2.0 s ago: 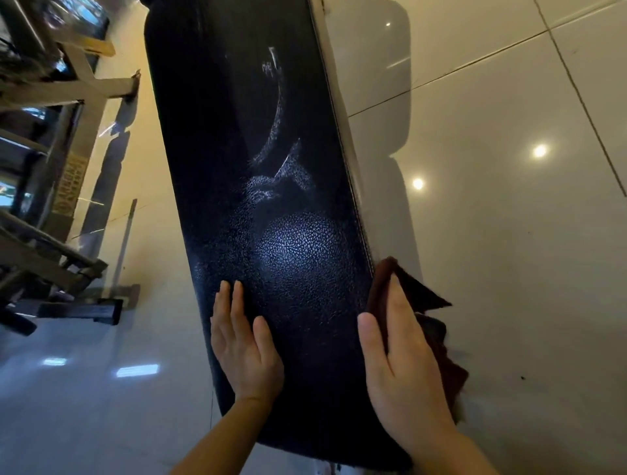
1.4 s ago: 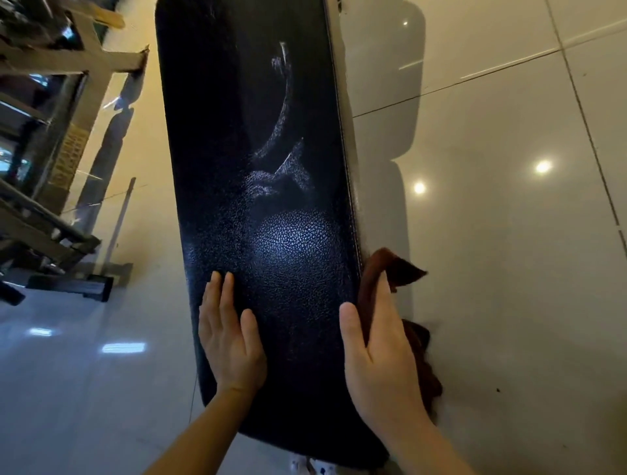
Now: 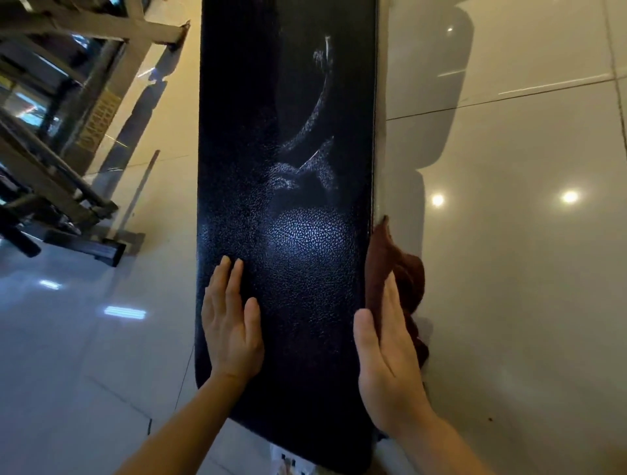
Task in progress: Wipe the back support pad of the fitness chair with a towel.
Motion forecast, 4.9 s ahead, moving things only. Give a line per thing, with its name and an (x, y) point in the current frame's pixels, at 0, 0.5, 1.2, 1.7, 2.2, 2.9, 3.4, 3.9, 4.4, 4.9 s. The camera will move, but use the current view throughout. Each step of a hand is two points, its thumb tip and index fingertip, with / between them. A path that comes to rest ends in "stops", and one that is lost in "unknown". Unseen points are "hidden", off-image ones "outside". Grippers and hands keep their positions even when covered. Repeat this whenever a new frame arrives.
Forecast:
dark brown towel: (395, 272) (393, 167) (390, 187) (398, 177) (395, 305) outside outside outside outside outside
left hand: (250, 294)/(236, 257) (248, 294)/(235, 257) (249, 294)/(235, 256) (249, 295)/(236, 256) (249, 294)/(236, 256) outside outside outside outside outside
right hand: (359, 309)/(376, 257) (376, 186)/(377, 160) (362, 208)/(379, 170) (364, 180)/(383, 150) (369, 329)/(377, 280) outside/(472, 426) (528, 469)/(513, 462) unknown

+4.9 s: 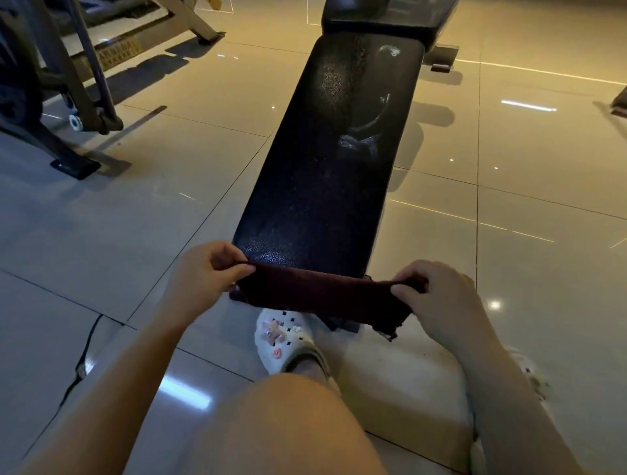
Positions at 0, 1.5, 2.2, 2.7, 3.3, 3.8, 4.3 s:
dark brown towel: (323, 295) (375, 261) (383, 215) (355, 241) (343, 247) (355, 244) (357, 237)
left hand: (250, 268)/(245, 264) (372, 261)/(358, 231) (388, 212)/(376, 178) (347, 246)/(341, 218) (318, 211)/(316, 188) (331, 220)/(327, 197) (343, 206)/(345, 201)
right hand: (393, 282)/(391, 281) (429, 250)/(427, 256) (433, 224)/(432, 230) (395, 274)/(410, 266) (366, 196)/(388, 199) (348, 243)/(386, 231) (340, 235)/(336, 242)

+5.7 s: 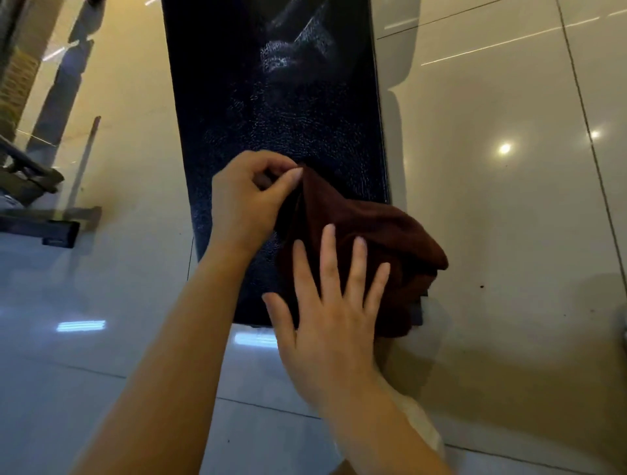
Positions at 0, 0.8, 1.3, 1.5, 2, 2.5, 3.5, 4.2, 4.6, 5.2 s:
dark brown towel: (364, 250) (352, 254) (381, 271) (382, 265) (364, 83) (380, 51) (368, 21) (380, 142) (446, 240) outside
left hand: (297, 169)/(296, 162) (311, 292)/(300, 294) (273, 251)/(269, 234) (268, 202)/(262, 178) (281, 184)/(266, 149) (277, 151)/(245, 123) (280, 148)/(249, 127) outside/(393, 30) unknown
right hand: (277, 283)/(304, 243) (337, 276)/(328, 244) (369, 293)/(393, 252) (374, 274)/(401, 233) (338, 91)/(376, 41) (360, 62)/(381, 17) (360, 50)/(375, 0) unknown

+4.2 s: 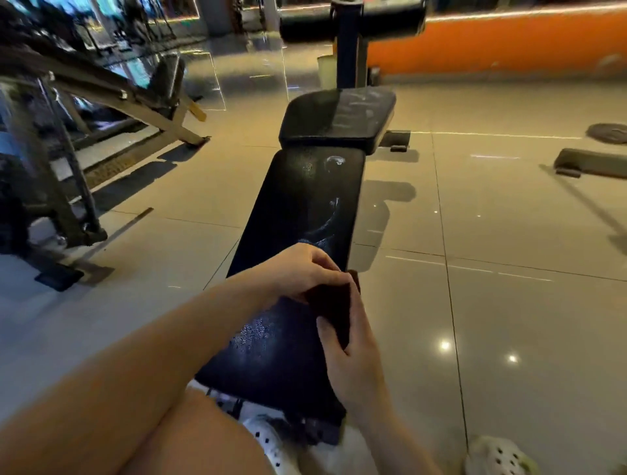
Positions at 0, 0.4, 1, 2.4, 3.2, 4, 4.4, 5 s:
dark brown towel: (335, 304) (341, 326) (347, 259) (375, 244) (358, 267) (331, 256) (330, 256) (347, 213)
left hand: (354, 278)/(345, 281) (349, 280)/(364, 278) (342, 220)/(359, 217) (316, 260)/(327, 240) (308, 272)/(315, 266) (295, 319)/(274, 317) (284, 307)/(264, 312) (286, 306)/(264, 312)
right hand: (320, 319)/(346, 273) (378, 311)/(384, 281) (383, 277)/(380, 272) (388, 209)/(381, 206) (379, 227)/(376, 226) (312, 249)/(310, 230) (309, 263)/(303, 244) (332, 201)/(334, 182)

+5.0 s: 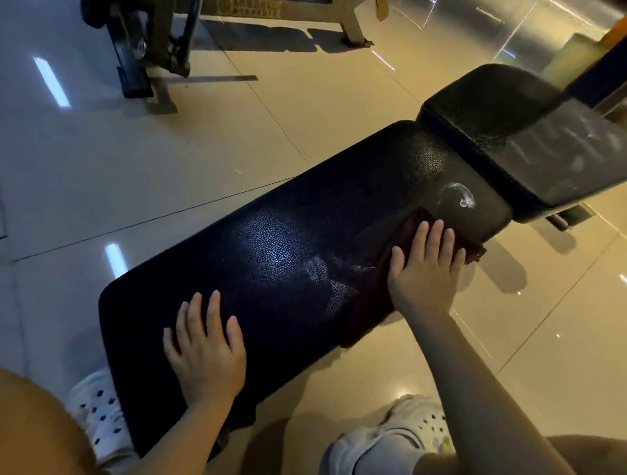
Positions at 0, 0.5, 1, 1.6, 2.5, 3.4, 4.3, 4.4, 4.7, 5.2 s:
dark brown towel: (407, 274) (346, 305) (347, 301) (398, 268) (333, 309) (334, 303) (377, 278) (354, 307) (334, 306) (357, 308)
right hand: (402, 245)/(429, 222) (319, 276)/(342, 247) (307, 283)/(333, 255) (384, 236)/(411, 216) (302, 301)/(318, 271) (303, 277)/(323, 247) (356, 257)/(375, 234) (332, 297)/(352, 272) (310, 281)/(327, 254) (358, 278)/(383, 253)

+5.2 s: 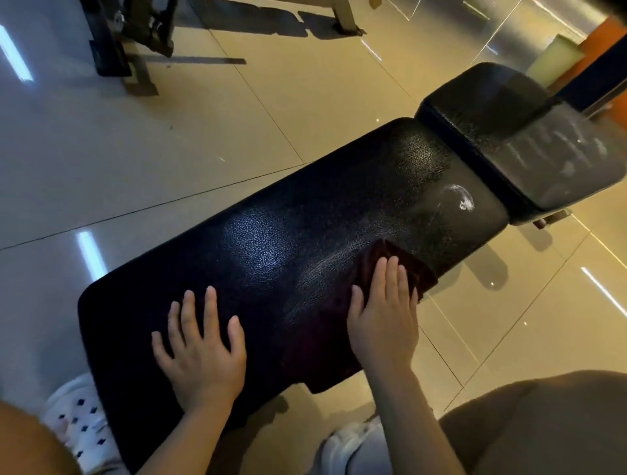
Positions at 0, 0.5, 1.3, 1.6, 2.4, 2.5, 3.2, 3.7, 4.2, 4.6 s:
dark brown towel: (358, 313) (333, 317) (306, 307) (395, 276) (396, 270) (366, 281) (426, 237) (398, 276) (432, 226) (424, 260)
right hand: (359, 283)/(383, 257) (293, 311)/(310, 287) (273, 296)/(292, 264) (392, 243)/(419, 225) (384, 231)/(417, 214) (332, 258)/(361, 233) (427, 186)/(467, 176) (378, 252)/(406, 231) (423, 183)/(450, 163) (424, 240)/(464, 221)

